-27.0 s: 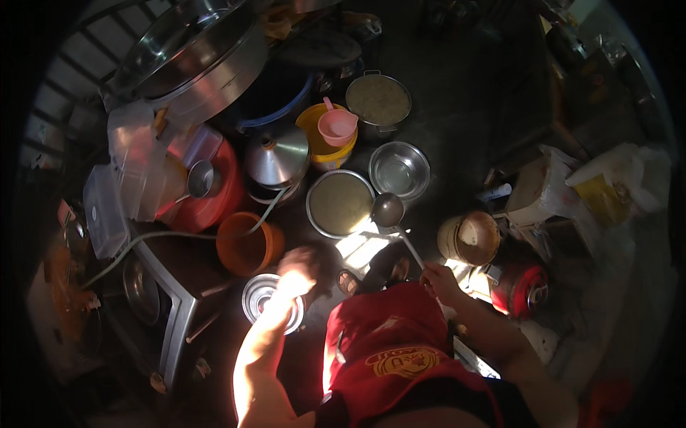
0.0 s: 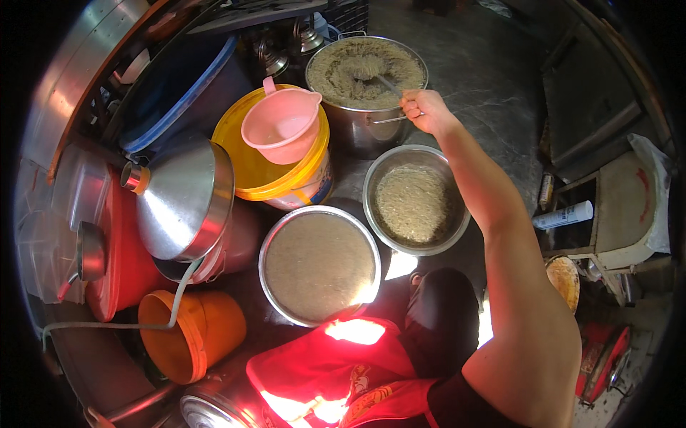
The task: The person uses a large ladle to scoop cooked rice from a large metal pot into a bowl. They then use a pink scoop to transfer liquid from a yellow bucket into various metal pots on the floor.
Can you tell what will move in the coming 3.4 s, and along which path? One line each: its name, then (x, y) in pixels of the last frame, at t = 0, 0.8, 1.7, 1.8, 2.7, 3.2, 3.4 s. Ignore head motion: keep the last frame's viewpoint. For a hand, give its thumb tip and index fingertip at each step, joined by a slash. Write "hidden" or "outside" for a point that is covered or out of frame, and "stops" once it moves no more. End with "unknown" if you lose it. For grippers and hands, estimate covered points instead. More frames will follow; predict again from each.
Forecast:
long-handled metal ladle: (384, 81) (434, 146) (416, 94) (408, 76) (398, 102) (397, 83) (406, 83)
right hand: (404, 96)/(409, 95) (480, 187)/(469, 186) (465, 158)/(459, 143) (445, 113)/(440, 101) (403, 106)/(407, 104) (424, 102)/(422, 97) (449, 115)/(439, 103)

